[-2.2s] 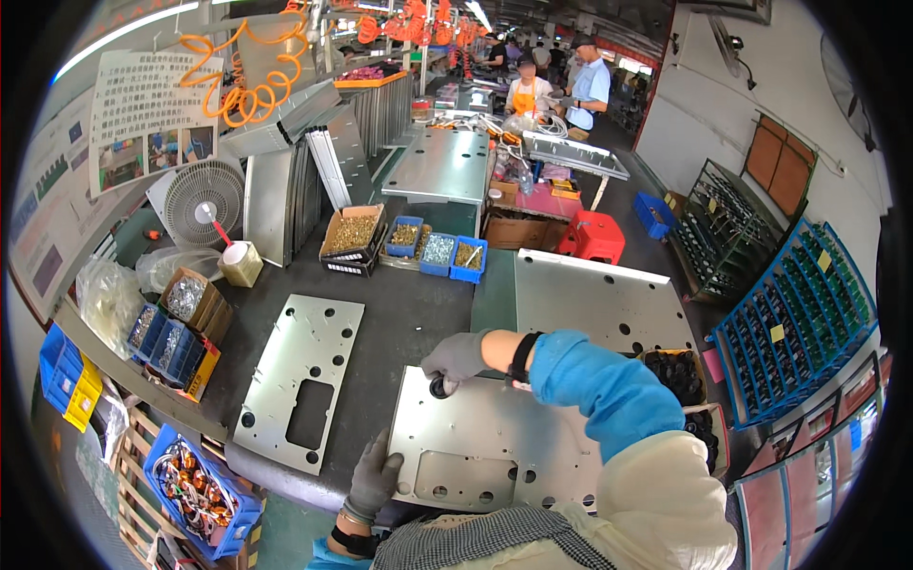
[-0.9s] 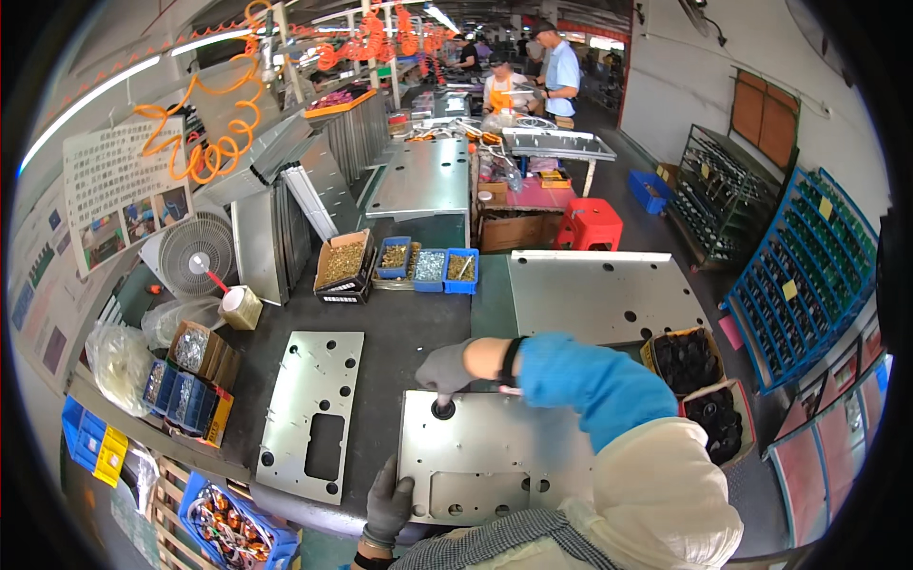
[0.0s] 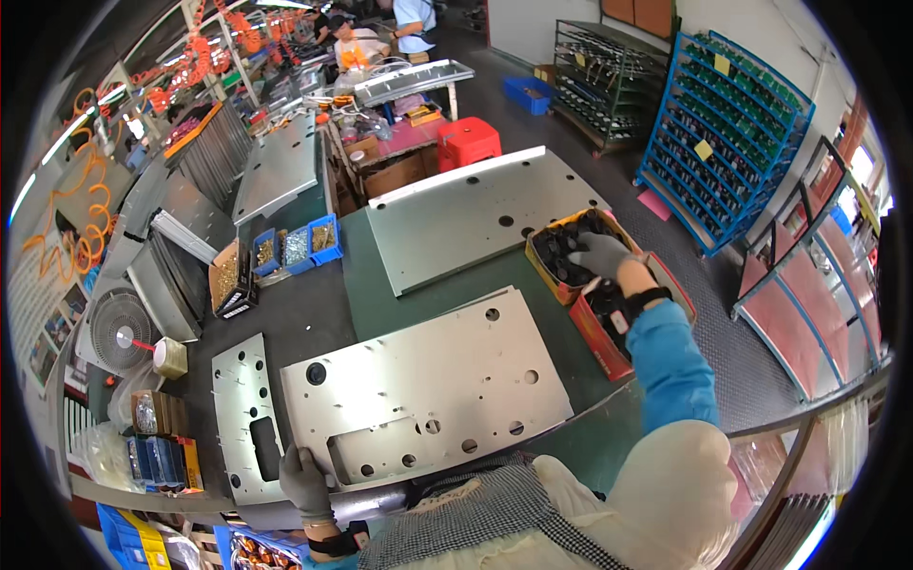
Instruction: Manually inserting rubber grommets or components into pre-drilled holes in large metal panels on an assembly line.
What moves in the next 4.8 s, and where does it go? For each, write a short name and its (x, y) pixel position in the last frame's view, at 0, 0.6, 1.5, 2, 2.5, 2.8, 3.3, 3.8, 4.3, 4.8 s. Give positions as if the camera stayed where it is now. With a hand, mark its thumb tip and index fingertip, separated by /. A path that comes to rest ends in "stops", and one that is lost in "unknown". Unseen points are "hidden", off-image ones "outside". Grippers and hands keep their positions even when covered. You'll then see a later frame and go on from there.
large perforated metal panel: (428, 392) (447, 384) (447, 382) (454, 377) stops
yellow box of grommets: (576, 251) (576, 251) (576, 251) (576, 251) (576, 251) (568, 253) (568, 257) (564, 246) (605, 186) (678, 320)
red box of grommets: (628, 313) (628, 313) (628, 313) (628, 313) (628, 313) (663, 297) (655, 313) (647, 323) (606, 265) (607, 245)
handful of black grommets: hidden hidden (546, 297) (477, 342) (481, 343) (481, 343) (481, 343) (481, 343) (481, 343) hidden
left hand: (299, 451)/(302, 448) (340, 455)/(337, 438) (351, 458)/(350, 444) (347, 422)/(332, 388) (511, 237)/(520, 229) (526, 245)/(528, 244) (505, 267)/(503, 257) (498, 250)/(497, 239) (518, 214)/(533, 197) (596, 327)/(603, 315)
right hand: (576, 263)/(583, 252) (573, 254)/(576, 246) (544, 301)/(545, 297) (504, 360)/(493, 336) (644, 381)/(658, 367) (629, 370)/(648, 359) (633, 390)/(647, 375) (630, 388)/(649, 373) (600, 306)/(622, 302) (704, 363)/(704, 341)

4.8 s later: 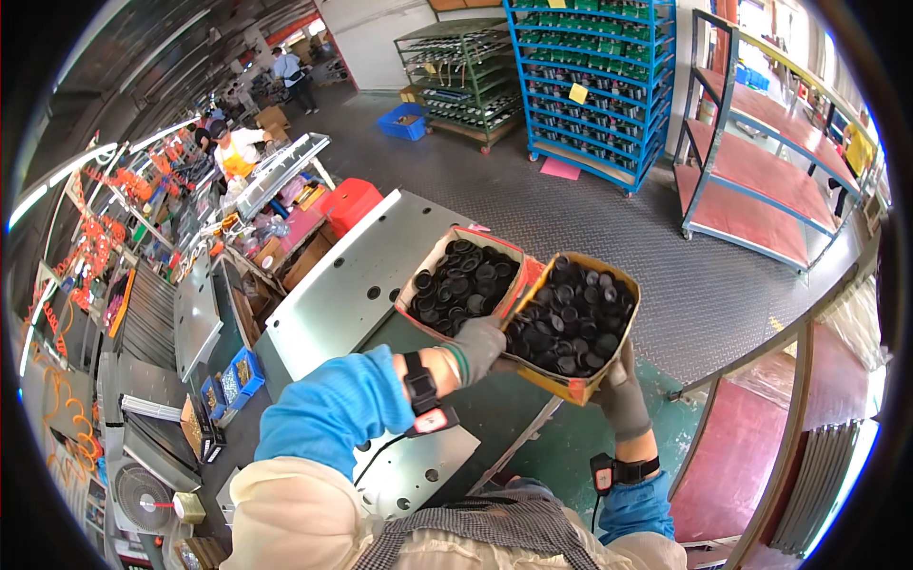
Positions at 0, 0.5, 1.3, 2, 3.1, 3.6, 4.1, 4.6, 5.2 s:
large perforated metal panel: (407, 467) (407, 467) (407, 467) (386, 454) (401, 419) (393, 405) (391, 424) (405, 441) (402, 447)
yellow box of grommets: (569, 325) (555, 332) (548, 317) hidden (524, 336) stops
black rubber grommet: hidden hidden hidden (346, 442) (328, 550) stops
black rubber grommet: hidden hidden hidden hidden hidden hidden hidden (373, 421) (393, 474)
left hand: (491, 363)/(494, 347) (461, 368)/(469, 353) (452, 335)/(449, 313) (316, 562)/(308, 555) (305, 512)/(311, 500) (305, 508)/(310, 496) (307, 522)/(305, 511) (301, 522)/(307, 509) (297, 523)/(304, 511)
right hand: (613, 366)/(616, 329) (581, 370)/(594, 342) (582, 355)/(589, 331) (368, 432)/(360, 425) (343, 542)/(341, 535) (338, 545)/(337, 532) (340, 543)/(340, 529) (374, 425)/(372, 413) (391, 471)/(396, 467)

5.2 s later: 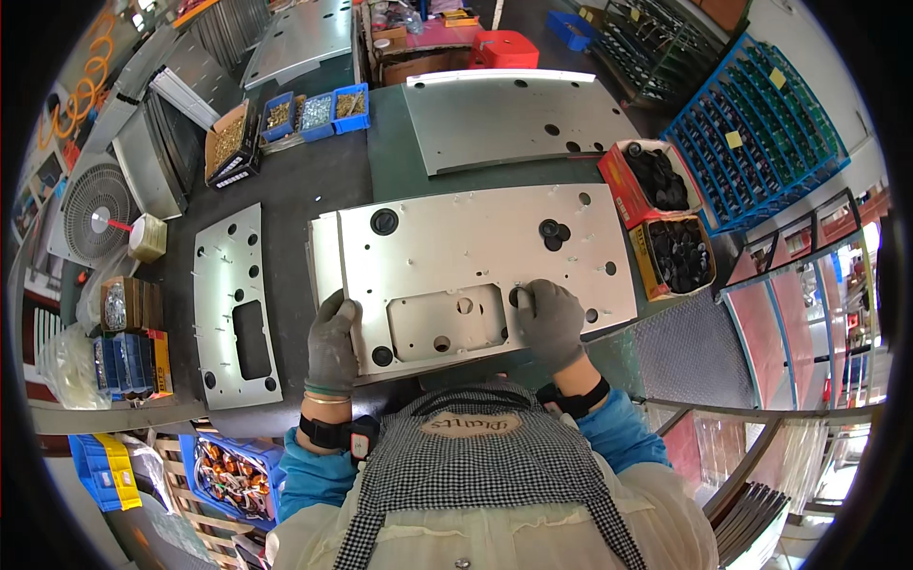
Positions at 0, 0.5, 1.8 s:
right hand: (524, 292)/(530, 291) (515, 304)/(522, 295) (540, 233)/(540, 220)

